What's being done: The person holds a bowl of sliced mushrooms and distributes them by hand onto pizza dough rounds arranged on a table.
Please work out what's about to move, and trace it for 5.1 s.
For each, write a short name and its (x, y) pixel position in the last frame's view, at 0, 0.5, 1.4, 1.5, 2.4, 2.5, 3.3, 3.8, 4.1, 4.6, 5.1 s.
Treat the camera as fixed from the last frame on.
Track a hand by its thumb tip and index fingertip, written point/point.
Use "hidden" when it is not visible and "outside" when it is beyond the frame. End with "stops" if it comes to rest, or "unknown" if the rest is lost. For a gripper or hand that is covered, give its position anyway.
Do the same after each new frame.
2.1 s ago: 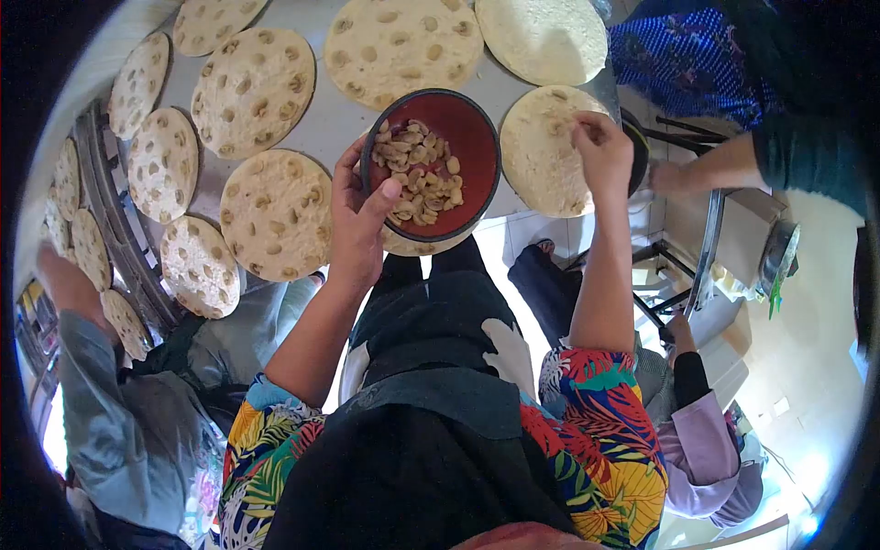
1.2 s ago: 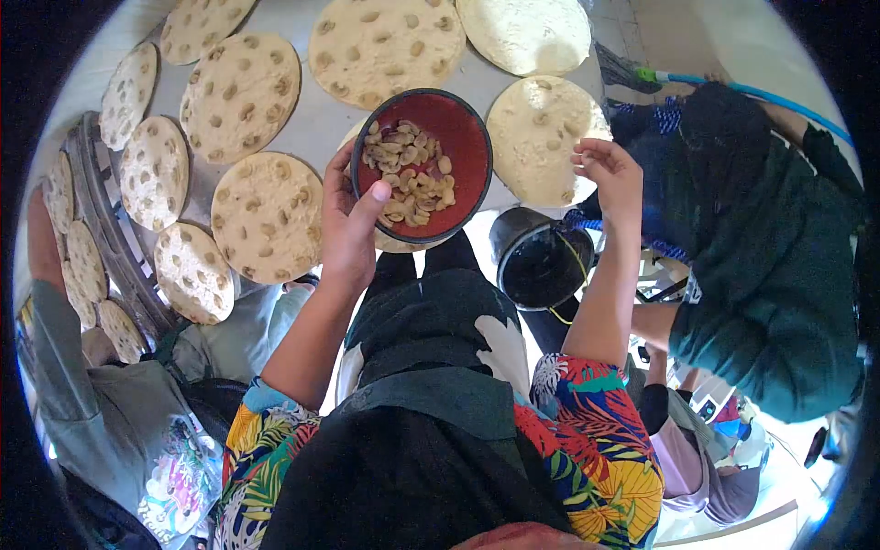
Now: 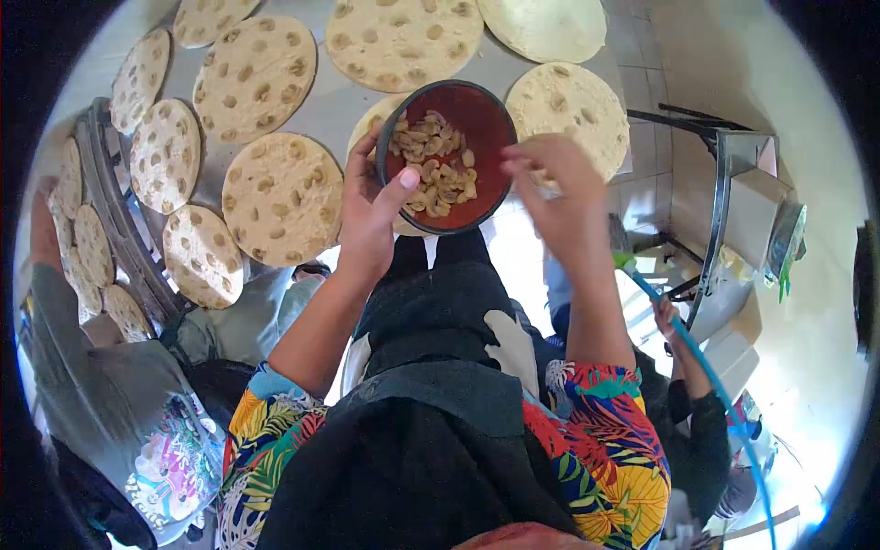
red bowl with black rim holding sliced mushrooms: (447, 157) (466, 162) (451, 139) (454, 138) (479, 145) (484, 147) (518, 130) (514, 126) (517, 128) (514, 128) (528, 135)
left hand: (414, 169)/(387, 128) (443, 179)/(407, 127) (421, 148)/(390, 112) (424, 149)/(392, 112) (461, 162)/(418, 112) (467, 163)/(424, 113) (500, 140)/(458, 97) (496, 133)/(456, 95) (498, 135)/(455, 96) (496, 135)/(454, 100) (498, 137)/(463, 100)
right hand: (513, 168)/(516, 156) (471, 179)/(469, 157) (625, 105)/(625, 99) (615, 92)/(615, 86) (488, 143)/(486, 133) (491, 144)/(489, 133) (583, 122)/(585, 115) (634, 116)/(634, 109) (621, 118)/(627, 107) (630, 117)/(630, 111) (647, 120)/(652, 115)

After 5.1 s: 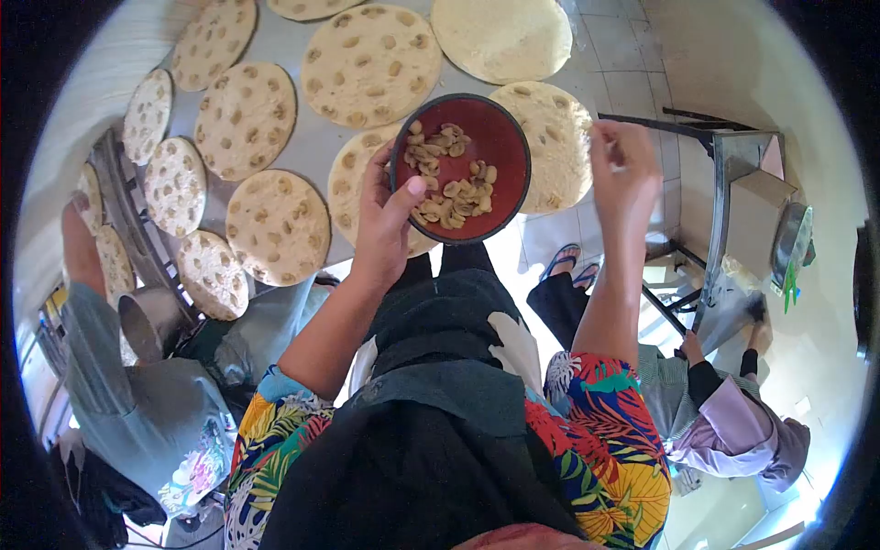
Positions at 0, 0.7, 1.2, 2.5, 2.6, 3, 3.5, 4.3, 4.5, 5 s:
red bowl with black rim holding sliced mushrooms: (461, 169) (424, 318) (397, 304) (413, 321) (411, 326) (439, 299) (439, 275) (415, 301) (427, 307) (431, 323)
left hand: (422, 179)/(405, 140) (396, 345)/(359, 268) (355, 337)/(335, 283) (392, 343)/(361, 288) (392, 347)/(363, 294) (414, 313)/(388, 260) (402, 294)/(394, 244) (375, 325)/(371, 274) (388, 328)/(378, 271) (394, 346)/(378, 282)
right hand: (594, 135)/(600, 129) (452, 314)/(447, 296) (598, 229)/(600, 209) (432, 285)/(435, 274) (425, 295)/(428, 284) (481, 284)/(482, 275) (511, 294)/(496, 290) (568, 204)/(561, 195) (501, 300)/(479, 290) (466, 345)/(457, 332)

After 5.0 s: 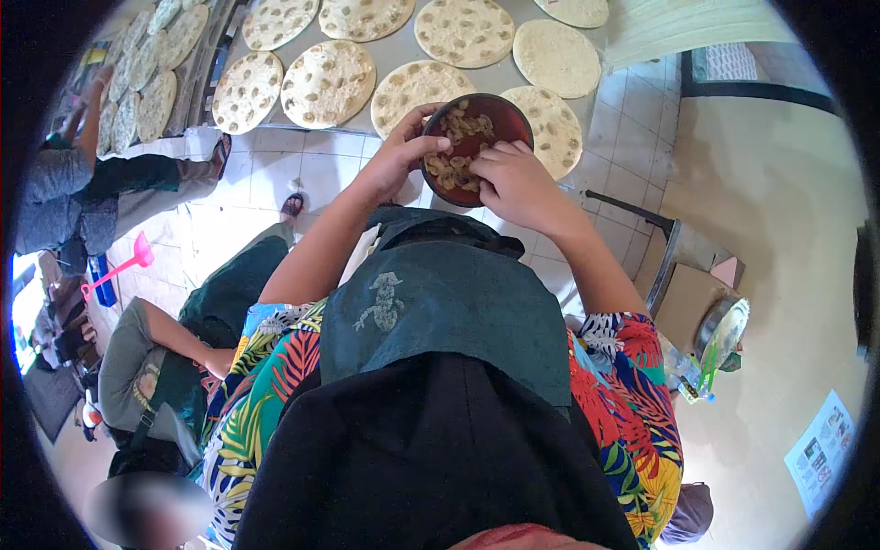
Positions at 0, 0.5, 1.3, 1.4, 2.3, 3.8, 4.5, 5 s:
red bowl with black rim holding sliced mushrooms: (476, 148) (478, 149) (462, 132) (456, 126) (476, 141) (468, 154) (445, 124) (381, 100)
left hand: (447, 141)/(447, 110) (451, 141)/(447, 111) (436, 127)/(432, 107) (426, 122)/(423, 101) (453, 134)/(442, 103) (436, 143)/(437, 126) (409, 111)/(419, 107) (346, 91)/(357, 88)
right hand: (485, 190)/(480, 180) (468, 194)/(468, 184) (574, 168)/(573, 158) (560, 175)/(560, 168) (491, 181)/(482, 175) (464, 144)/(460, 127) (533, 120)/(531, 113) (510, 147)/(509, 146)

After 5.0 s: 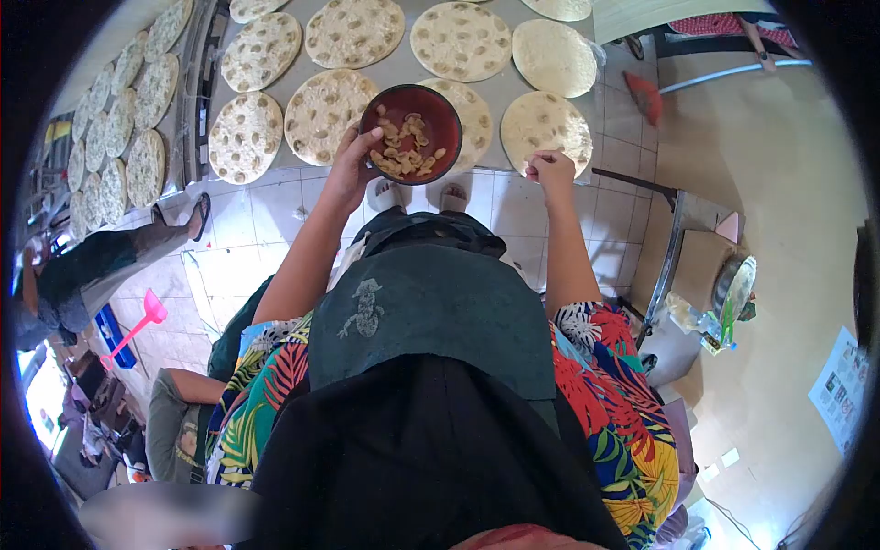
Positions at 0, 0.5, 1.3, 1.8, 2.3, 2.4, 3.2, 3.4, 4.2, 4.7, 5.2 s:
red bowl with black rim holding sliced mushrooms: (411, 133) (393, 135) (362, 138) (396, 141) (418, 145) (421, 142) (417, 133) (422, 132) (401, 143) (386, 142) (392, 141)
right hand: (532, 156)/(531, 155) (544, 168)/(547, 165) (517, 133)/(513, 134) (415, 131)/(410, 120) (419, 151)/(418, 142) (415, 159)/(415, 149) (395, 144)/(390, 137) (408, 135)/(399, 130) (527, 117)/(525, 111) (544, 94)/(541, 95) (538, 98)/(542, 98)

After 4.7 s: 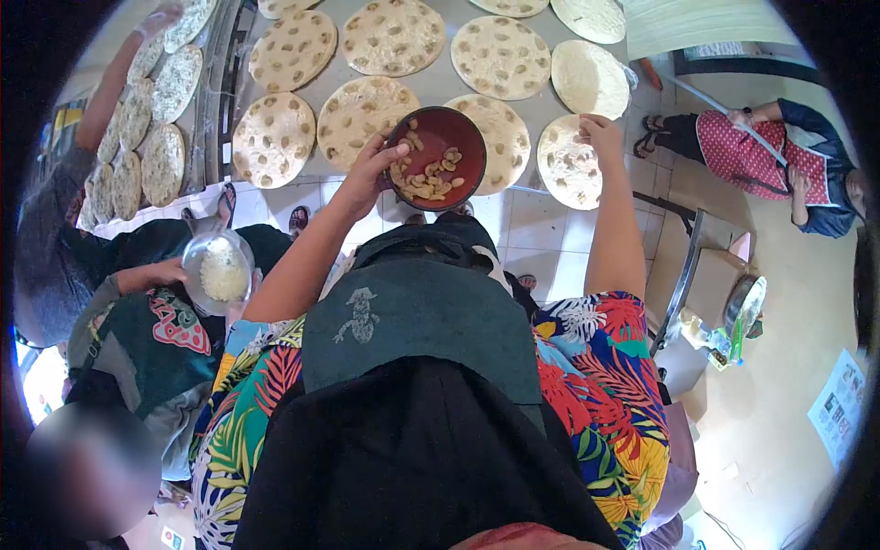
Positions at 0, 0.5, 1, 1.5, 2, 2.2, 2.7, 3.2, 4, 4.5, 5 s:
red bowl with black rim holding sliced mushrooms: (435, 158) (441, 157) (434, 155) (471, 125) (501, 98) (515, 114) (457, 213) (413, 251) (410, 299) (366, 293) (359, 298)
left hand: (404, 147)/(407, 132) (410, 144)/(412, 128) (400, 145)/(403, 127) (439, 110)/(436, 103) (464, 76)/(467, 75) (486, 88)/(487, 81) (430, 191)/(439, 160) (391, 227)/(412, 206) (385, 280)/(411, 260) (355, 265)/(387, 253) (346, 271)/(373, 256)
right hand: (582, 116)/(578, 116) (575, 119)/(578, 119) (600, 109)/(600, 104) (601, 73)/(602, 72) (601, 67)/(598, 63) (550, 104)/(546, 90) (421, 228)/(421, 204) (375, 253)/(377, 235) (375, 311)/(378, 300) (344, 300)/(352, 283) (356, 300)/(362, 291)

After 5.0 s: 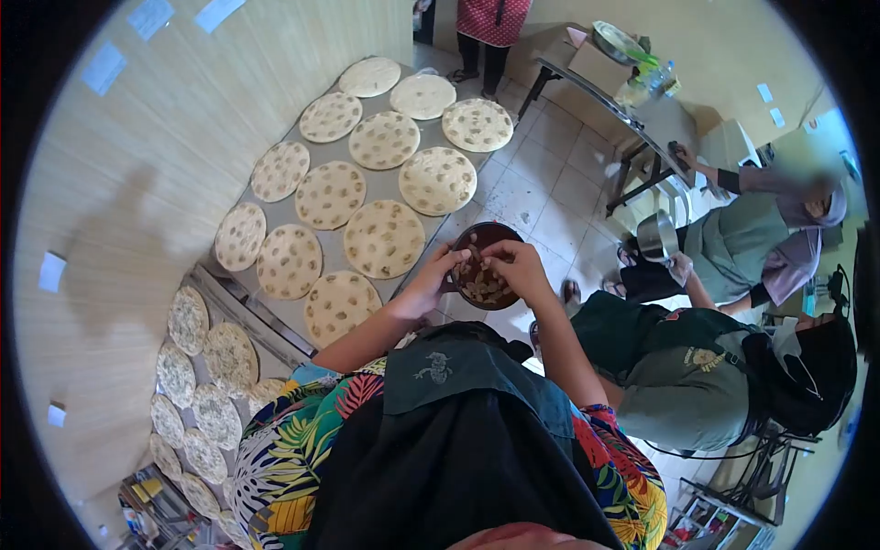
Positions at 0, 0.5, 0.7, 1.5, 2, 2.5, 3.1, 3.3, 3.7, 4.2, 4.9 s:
red bowl with black rim holding sliced mushrooms: (490, 265) (432, 221) (426, 195) (402, 140) (403, 140) (392, 154) stops
handful of mushroom slices: (487, 260) (469, 148) (459, 101) (437, 75) (421, 71) (414, 94) (408, 103) (412, 96) stops
left hand: (465, 251)/(469, 245) (406, 218)/(412, 212) (399, 192)/(402, 189) (380, 138)/(381, 148) (379, 140)/(380, 147) (369, 156)/(370, 161) stops
right hand: (489, 263)/(486, 258) (467, 146)/(463, 145) (454, 97)/(452, 96) (435, 74)/(438, 73) (424, 67)/(420, 65) (412, 91)/(409, 90) (408, 106)/(406, 105) (410, 99)/(408, 98) (406, 93)/(408, 91) (406, 92)/(406, 92) (411, 93)/(413, 91)

